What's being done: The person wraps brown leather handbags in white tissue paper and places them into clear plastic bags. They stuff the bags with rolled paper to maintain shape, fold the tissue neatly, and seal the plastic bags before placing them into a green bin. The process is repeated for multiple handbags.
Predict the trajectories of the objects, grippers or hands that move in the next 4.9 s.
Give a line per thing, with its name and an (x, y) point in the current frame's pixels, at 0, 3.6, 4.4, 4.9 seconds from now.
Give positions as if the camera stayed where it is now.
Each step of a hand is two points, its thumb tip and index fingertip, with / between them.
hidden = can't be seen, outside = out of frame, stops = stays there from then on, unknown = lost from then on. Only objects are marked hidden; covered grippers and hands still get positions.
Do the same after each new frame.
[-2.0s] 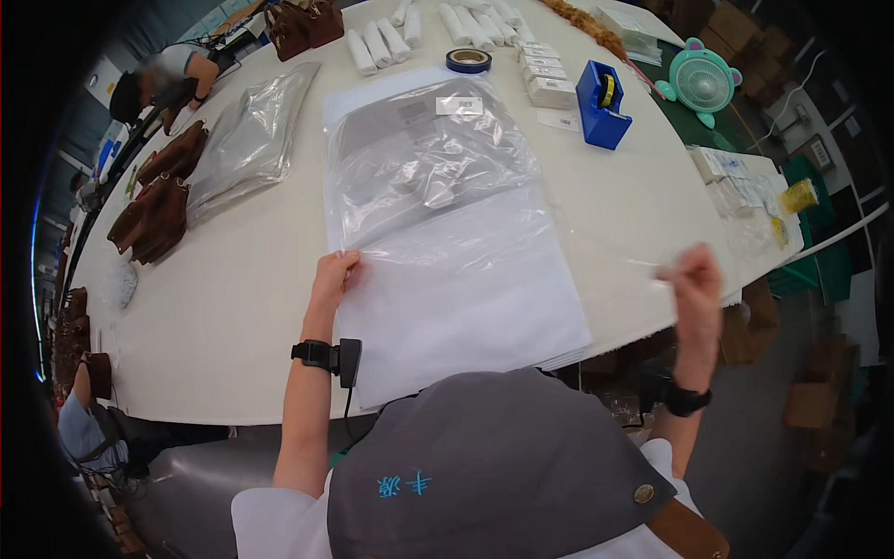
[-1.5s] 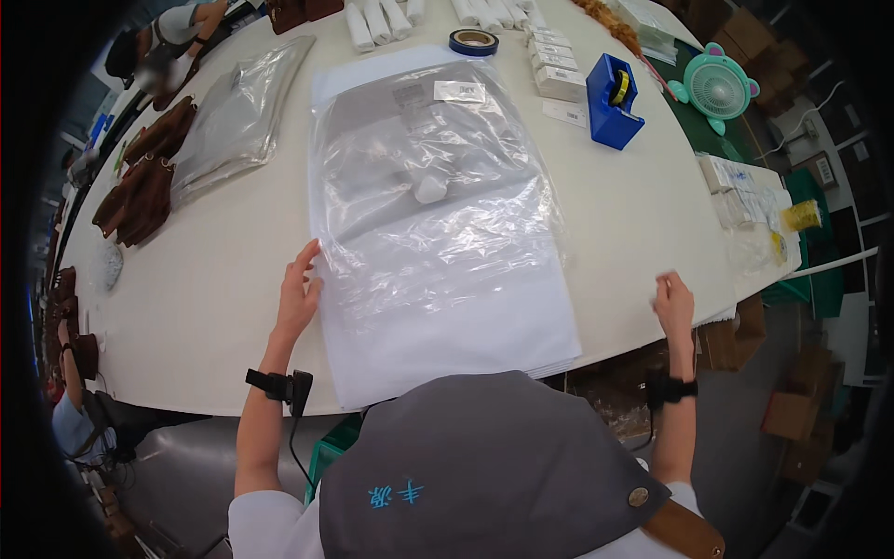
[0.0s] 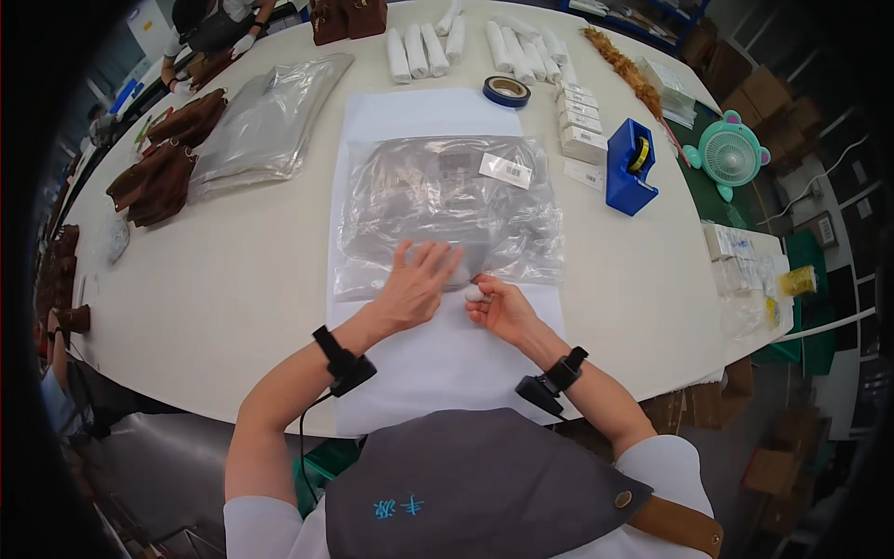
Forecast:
brown leather handbag: (144, 177) (144, 177) (141, 185) (150, 210)
brown leather handbag: (168, 196) (168, 196) (167, 213) (169, 250)
left hand: (436, 291)/(459, 249) (163, 200)/(181, 206) (160, 216)/(166, 236) (174, 244)/(181, 247)
right hand: (481, 283)/(470, 276) (201, 138)/(208, 152) (221, 179)/(227, 193) (217, 197)/(223, 215)

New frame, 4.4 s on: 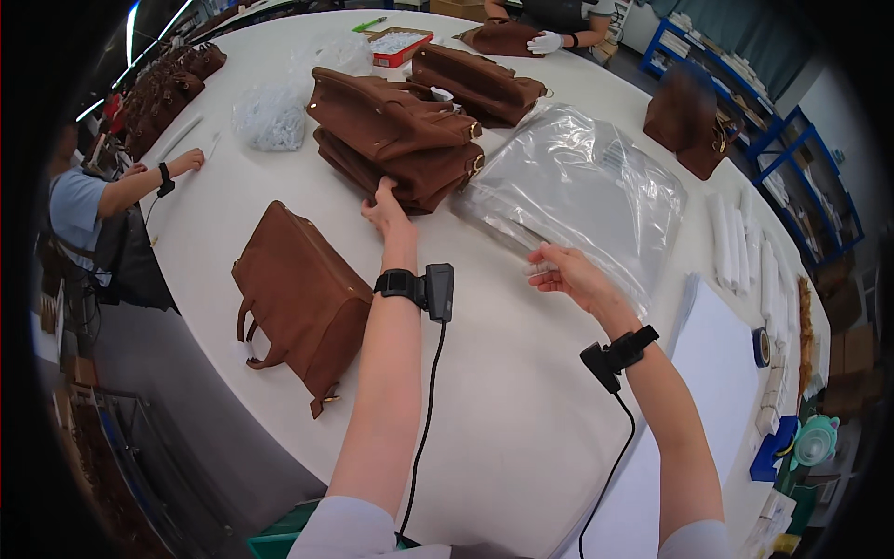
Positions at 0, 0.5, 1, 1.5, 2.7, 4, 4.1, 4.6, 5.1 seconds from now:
brown leather handbag: (391, 115) (403, 171) (439, 271) (462, 392) (655, 476) (612, 507) stops
brown leather handbag: (391, 173) (373, 230) (382, 305) hidden (475, 420) stops
white rolled paper: hidden hidden hidden hidden hidden (781, 262) (781, 262) (781, 262) (762, 226)
left hand: (393, 180)/(371, 199) (407, 247)/(398, 243) (421, 354)/(418, 333) (347, 364)/(365, 354) (602, 491)/(596, 474) (702, 302)/(700, 284) (703, 285)/(703, 264) (706, 254)/(706, 225) (705, 247)/(708, 218)
right hand: (544, 243)/(532, 259) (523, 259)/(506, 277) (573, 321)/(552, 332) (619, 405)/(619, 371) (679, 515)/(679, 506) (765, 328)/(773, 324) (774, 329)/(783, 327) (791, 332)/(795, 326) (777, 243)/(780, 238)

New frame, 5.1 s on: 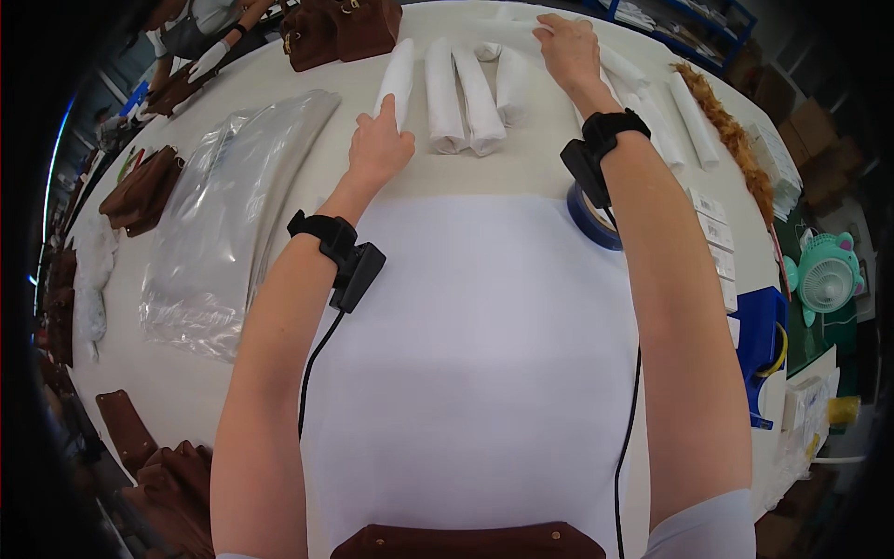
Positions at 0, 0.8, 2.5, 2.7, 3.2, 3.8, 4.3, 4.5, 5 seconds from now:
brown leather handbag: (468, 544) (468, 544) (477, 537) (477, 552) (475, 530) (478, 468) (480, 465) (489, 470) (486, 473)
white rolled paper: (395, 87) (400, 111) hidden hidden hidden hidden (379, 142) stops
white rolled paper: (520, 28) (621, 53) (482, 506) (478, 529) hidden hidden hidden hidden hidden
white tissue paper sheet: (468, 363) (468, 363) (468, 363) (468, 363) (468, 363) (468, 363) (468, 363) (468, 363) (451, 342)
left hand: (401, 134)/(384, 94) (388, 163)/(380, 118) (378, 535)/(404, 514) outside/(397, 528) (399, 519)/(387, 503) (441, 507)/(450, 464) (477, 527)/(483, 477) (486, 533)/(494, 482) (485, 533)/(494, 484)
right hand: (546, 28)/(550, 19) (685, 78)/(678, 73) (584, 535)/(570, 515) outside/(578, 540) (558, 508)/(570, 499) (543, 432)/(555, 394) (531, 396)/(545, 347) (514, 309)/(520, 258) (519, 337)/(516, 288)

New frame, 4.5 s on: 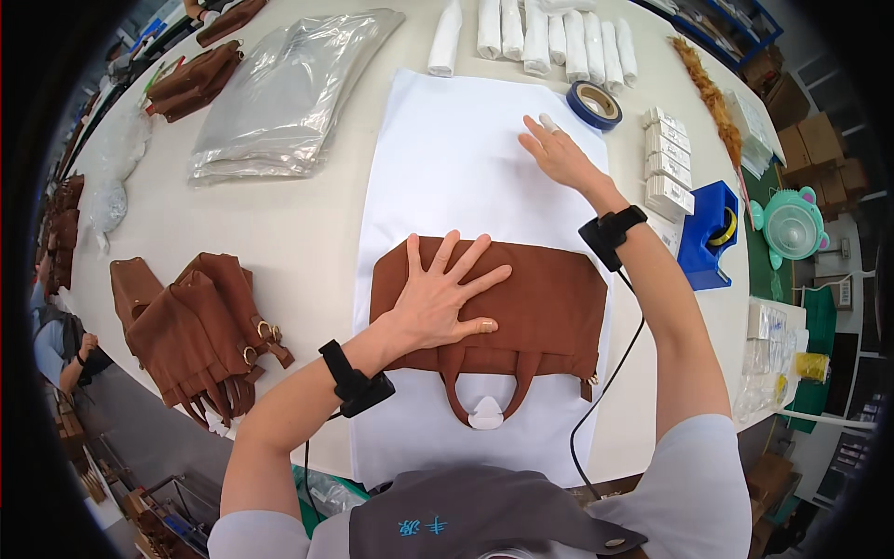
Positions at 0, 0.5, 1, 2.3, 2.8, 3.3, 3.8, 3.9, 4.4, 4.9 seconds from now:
brown leather handbag: (489, 307) (482, 308) (485, 295) (478, 275) (478, 276) (490, 283) (496, 280) (498, 279) (478, 274) (476, 282)
white tissue paper sheet: (482, 182) (472, 180) (468, 170) (524, 264) (494, 265) (489, 283) (484, 320) (488, 326) (485, 368) (476, 299)
left hand: (493, 327)/(503, 269) (493, 327)/(502, 271) (498, 310)/(507, 254) (473, 256)/(493, 231) (346, 209)/(358, 206) (476, 368)/(500, 327) (471, 351)/(494, 315) (471, 349)/(494, 313) (471, 354)/(494, 317) (456, 351)/(478, 322)
right hand: (521, 146)/(526, 122) (522, 175)/(521, 145) (518, 115)/(513, 101) (514, 343)/(511, 306) (520, 342)/(505, 307) (510, 359)/(510, 316) (566, 412)/(574, 380) (574, 413)/(589, 386) (579, 431)/(600, 392) (546, 295)/(556, 298)

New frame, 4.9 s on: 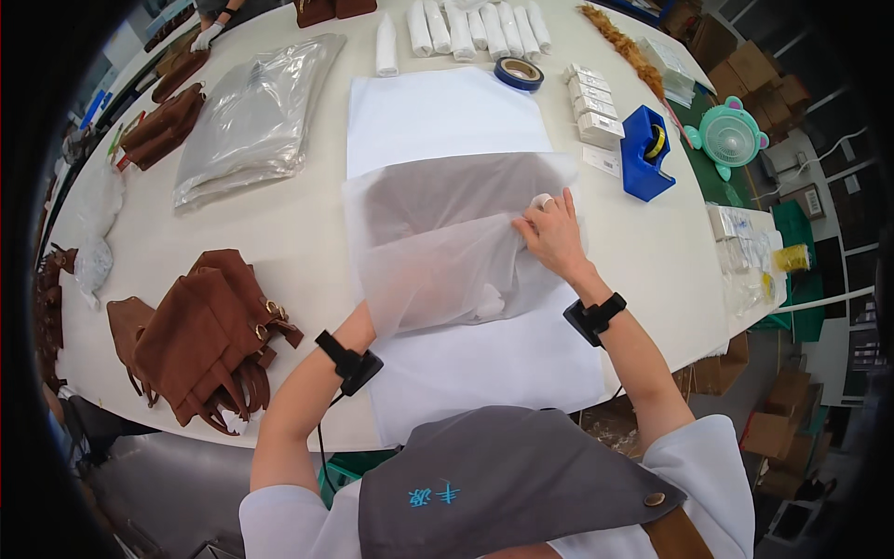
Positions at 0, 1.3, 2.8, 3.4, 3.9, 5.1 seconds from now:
white tissue paper sheet: (458, 245) (471, 246) (489, 246) (493, 246) (496, 246) (465, 239)
piece of clear tape: hidden hidden (650, 159) (651, 159) (655, 186) (468, 210)
left hand: (451, 288)/(465, 259) (458, 282)/(463, 238) (442, 286)/(447, 246) unknown
right hand: (518, 223)/(527, 225) (509, 220)/(516, 220) (644, 162)/(646, 171) (644, 162)/(644, 169) (646, 182)/(641, 186) (481, 207)/(481, 181)

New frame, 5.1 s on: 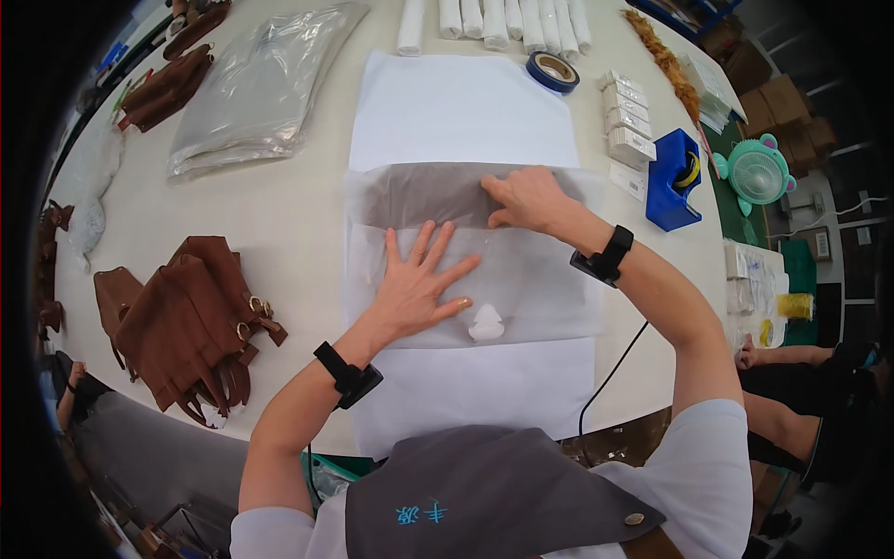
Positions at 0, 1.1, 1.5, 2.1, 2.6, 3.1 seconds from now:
brown leather handbag: (472, 235) (474, 307) (485, 298) stops
white tissue paper sheet: (475, 252) (479, 324) stops
piece of clear tape: (483, 224) (484, 307) (498, 320) (498, 320) (498, 320) hidden
right hand: (497, 216)/(501, 188) (579, 251)/(568, 245) (630, 308)/(635, 310) (622, 345)/(627, 345) (621, 342)/(625, 343) (629, 442)/(628, 441)

